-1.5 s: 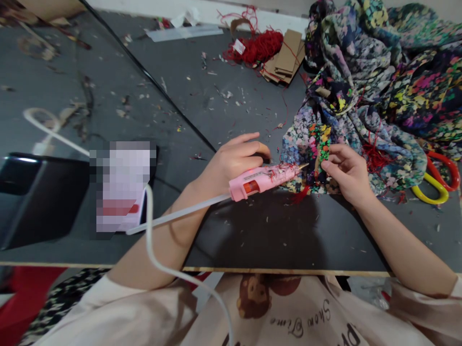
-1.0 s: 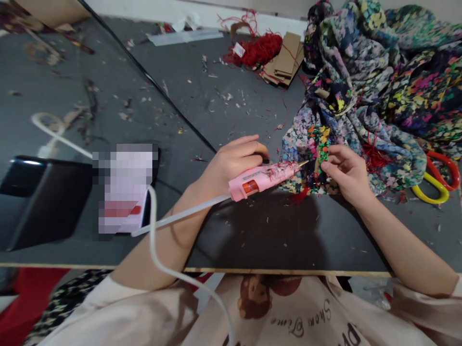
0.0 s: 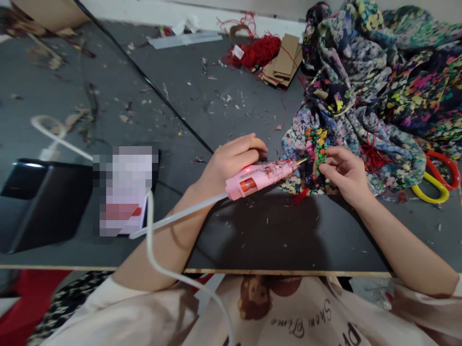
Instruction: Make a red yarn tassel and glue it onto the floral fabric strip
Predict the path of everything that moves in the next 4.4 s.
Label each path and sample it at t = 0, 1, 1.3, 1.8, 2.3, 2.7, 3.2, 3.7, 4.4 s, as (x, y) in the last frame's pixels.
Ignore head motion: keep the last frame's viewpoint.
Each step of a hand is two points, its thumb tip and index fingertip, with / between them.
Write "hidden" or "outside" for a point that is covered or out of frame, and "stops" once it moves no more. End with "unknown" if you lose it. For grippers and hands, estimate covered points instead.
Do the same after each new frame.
pink hot glue gun: (256, 178) (250, 170) (250, 168) (249, 167) (250, 170) stops
floral strip with red tassel: (315, 161) (312, 163) (311, 163) (312, 163) (309, 166) (308, 167) (306, 169) (307, 167) (308, 166)
left hand: (262, 163)/(255, 171) (265, 170)/(254, 165) (265, 169)/(251, 166) (265, 168)/(249, 165) (265, 170)/(253, 168) (269, 169)/(260, 165) (263, 163)/(254, 168) (267, 170)/(253, 169) (267, 166)/(256, 167)
right hand: (316, 167)/(322, 157) (314, 171)/(317, 160) (313, 171)/(317, 161) (313, 172)/(318, 162) (313, 175)/(311, 169) (313, 175)/(310, 170) (312, 178)/(307, 172) (312, 177)/(309, 171) (314, 176)/(311, 170)

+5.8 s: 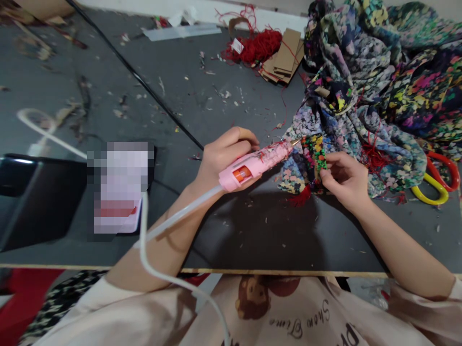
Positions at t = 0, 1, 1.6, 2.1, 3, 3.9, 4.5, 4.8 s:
pink hot glue gun: (249, 167) (250, 167) (253, 173) (257, 182) (234, 122) (228, 129) stops
floral strip with red tassel: (313, 161) (314, 162) (316, 161) (321, 157) (332, 147) (317, 180) (316, 173) (307, 172)
left hand: (263, 166)/(250, 165) (265, 166)/(257, 161) (263, 167)/(254, 169) (264, 165)/(257, 176) (227, 128)/(220, 119) (284, 180)/(288, 160) stops
right hand: (319, 172)/(319, 164) (320, 170)/(321, 162) (320, 168)/(322, 160) (321, 164)/(326, 153) (330, 153)/(333, 145) (323, 180)/(327, 176) (317, 171)/(322, 173) (297, 172)/(317, 173)

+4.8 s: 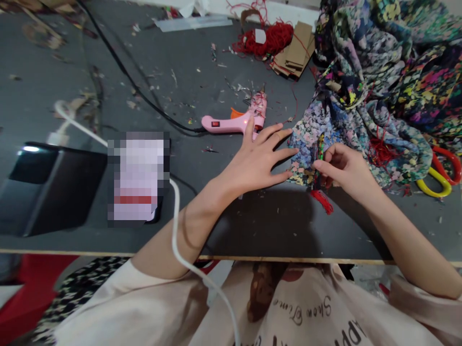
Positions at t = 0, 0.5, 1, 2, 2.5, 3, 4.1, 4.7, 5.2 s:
floral strip with red tassel: (319, 163) (304, 155) (300, 154) (303, 156) stops
large floral fabric: (383, 91) (383, 91) (383, 91) (383, 91) (383, 91) (378, 97) (377, 100) (378, 99) (381, 99)
left hand: (290, 171)/(297, 152) (290, 172)/(297, 142) (289, 173)/(296, 144) (287, 164)/(296, 149) (301, 170)/(311, 158) (298, 168)/(308, 159) (301, 174)/(309, 158) (299, 173)/(309, 159) (297, 169)/(308, 159)
right hand: (310, 163)/(328, 165) (301, 155)/(307, 151) (299, 154)/(305, 146) (302, 155)/(313, 150) (316, 195)/(320, 195) (320, 195)/(315, 192) (314, 151)/(312, 127) (315, 154)/(311, 127) (310, 159)/(302, 141)

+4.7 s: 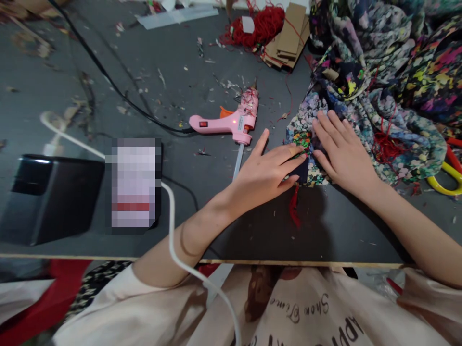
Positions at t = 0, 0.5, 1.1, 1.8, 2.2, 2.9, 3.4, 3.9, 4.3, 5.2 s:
right hand: (313, 152)/(309, 122) (308, 158)/(299, 138) (333, 147)/(321, 123) (312, 158)/(303, 135) (316, 158)/(312, 129) (313, 166)/(311, 134) (313, 163)/(308, 140) (308, 169)/(303, 143) (324, 155)/(318, 139) (346, 145)/(338, 138)

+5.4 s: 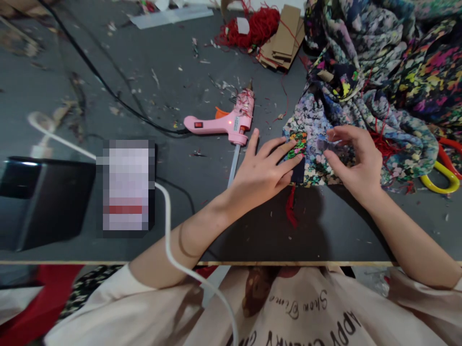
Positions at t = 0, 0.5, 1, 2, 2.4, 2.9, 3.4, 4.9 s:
right hand: (327, 150)/(328, 137) (326, 151)/(322, 142) (330, 148)/(324, 148) (320, 157)/(319, 159) (308, 168)/(294, 156) (315, 170)/(297, 158) (315, 173)/(302, 164) (325, 169)/(304, 164)

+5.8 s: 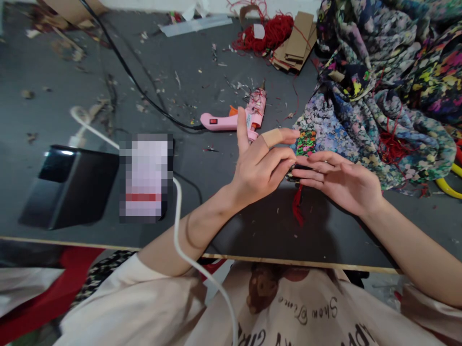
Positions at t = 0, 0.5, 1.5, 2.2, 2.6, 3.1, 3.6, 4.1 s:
right hand: (336, 164)/(314, 159) (341, 154)/(320, 152) (346, 158)/(314, 157) (347, 155)/(316, 156) (346, 153)/(317, 155) (346, 150)/(319, 151) (342, 159)/(309, 151) (345, 165)/(302, 160)

